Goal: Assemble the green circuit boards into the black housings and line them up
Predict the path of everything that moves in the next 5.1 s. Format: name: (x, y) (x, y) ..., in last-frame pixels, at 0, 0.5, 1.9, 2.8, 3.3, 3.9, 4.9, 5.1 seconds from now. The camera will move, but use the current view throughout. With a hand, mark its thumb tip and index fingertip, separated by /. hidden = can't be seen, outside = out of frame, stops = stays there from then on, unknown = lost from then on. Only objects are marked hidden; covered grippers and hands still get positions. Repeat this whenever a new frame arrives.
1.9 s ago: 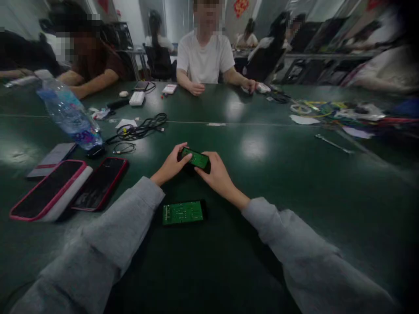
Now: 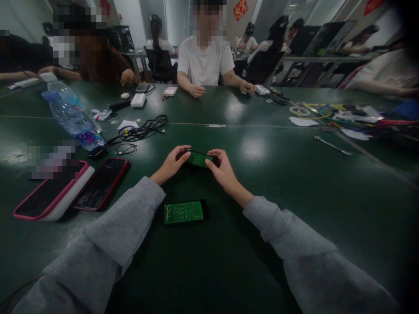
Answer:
black plastic housing: (200, 157) (200, 156) (206, 153) (199, 155) (219, 146) (207, 154) (206, 157) (207, 157)
right hand: (206, 161)/(210, 153) (206, 161)/(211, 152) (198, 171)/(195, 163) (195, 168)/(200, 149) (213, 158)/(223, 140) (204, 164)/(208, 148) (211, 167)/(208, 153) (197, 206)/(195, 179)

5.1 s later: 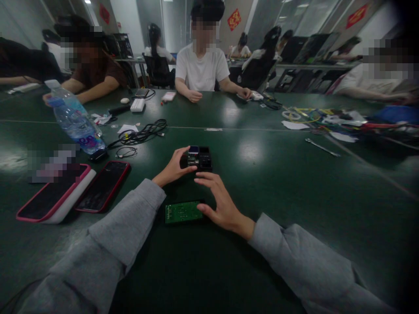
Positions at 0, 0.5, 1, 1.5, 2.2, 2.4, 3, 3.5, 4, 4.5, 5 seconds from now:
green circuit board with small display: (183, 212) (201, 204) (255, 173) (254, 162) (238, 159) (234, 159) (221, 157) stops
black plastic housing: (186, 212) (203, 207) (255, 177) (254, 166) (238, 159) (230, 158) (220, 159) (220, 160) (238, 157) stops
right hand: (196, 205)/(194, 180) (209, 222)/(203, 198) (253, 184)/(261, 172) (254, 173)/(261, 162) (242, 167)/(243, 156) (235, 171)/(231, 156) (216, 174)/(214, 160) (220, 170)/(224, 152) (238, 163)/(243, 149) (225, 173)/(222, 163) (219, 172)/(219, 162)

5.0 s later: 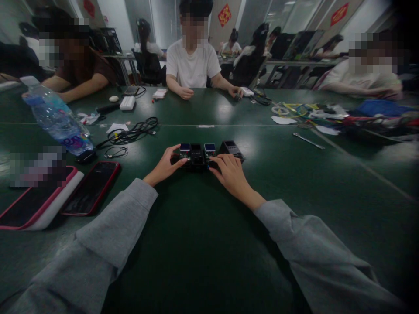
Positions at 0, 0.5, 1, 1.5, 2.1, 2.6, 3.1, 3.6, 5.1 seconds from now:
black plastic housing: (230, 151) (228, 152) (225, 154) stops
right hand: (212, 168)/(211, 158) (226, 158)/(224, 148) (226, 159)/(226, 150) (225, 159)/(224, 151) stops

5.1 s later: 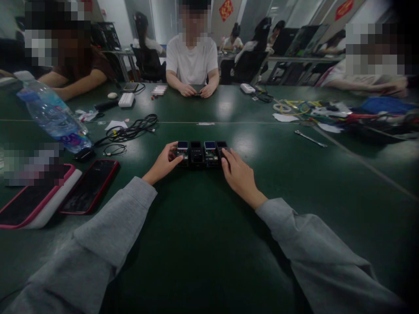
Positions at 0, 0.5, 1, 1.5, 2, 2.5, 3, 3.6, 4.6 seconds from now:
left hand: (182, 157)/(178, 143) (182, 156)/(178, 143) (170, 145)/(169, 140) (184, 155)/(182, 144) (191, 169)/(193, 156) stops
right hand: (223, 159)/(223, 150) (223, 159)/(223, 149) (240, 151)/(237, 148) (234, 154)/(230, 147) (220, 163)/(217, 154) (215, 167)/(214, 157) (215, 167)/(215, 155) (216, 166)/(215, 155) (223, 159)/(220, 150)

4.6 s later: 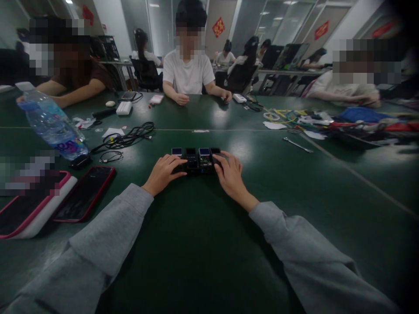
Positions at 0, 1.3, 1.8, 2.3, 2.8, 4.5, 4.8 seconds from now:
black plastic housing: (217, 156) (217, 159) (218, 160) (220, 159) (221, 158) (403, 244) (403, 244)
left hand: (185, 173)/(186, 161) (171, 156)/(170, 151) stops
right hand: (217, 165)/(213, 155) (214, 167)/(217, 154) (214, 169)/(218, 154) (227, 160)/(230, 152) (233, 158)/(228, 156) (239, 187)/(243, 167) (204, 175)/(203, 165)

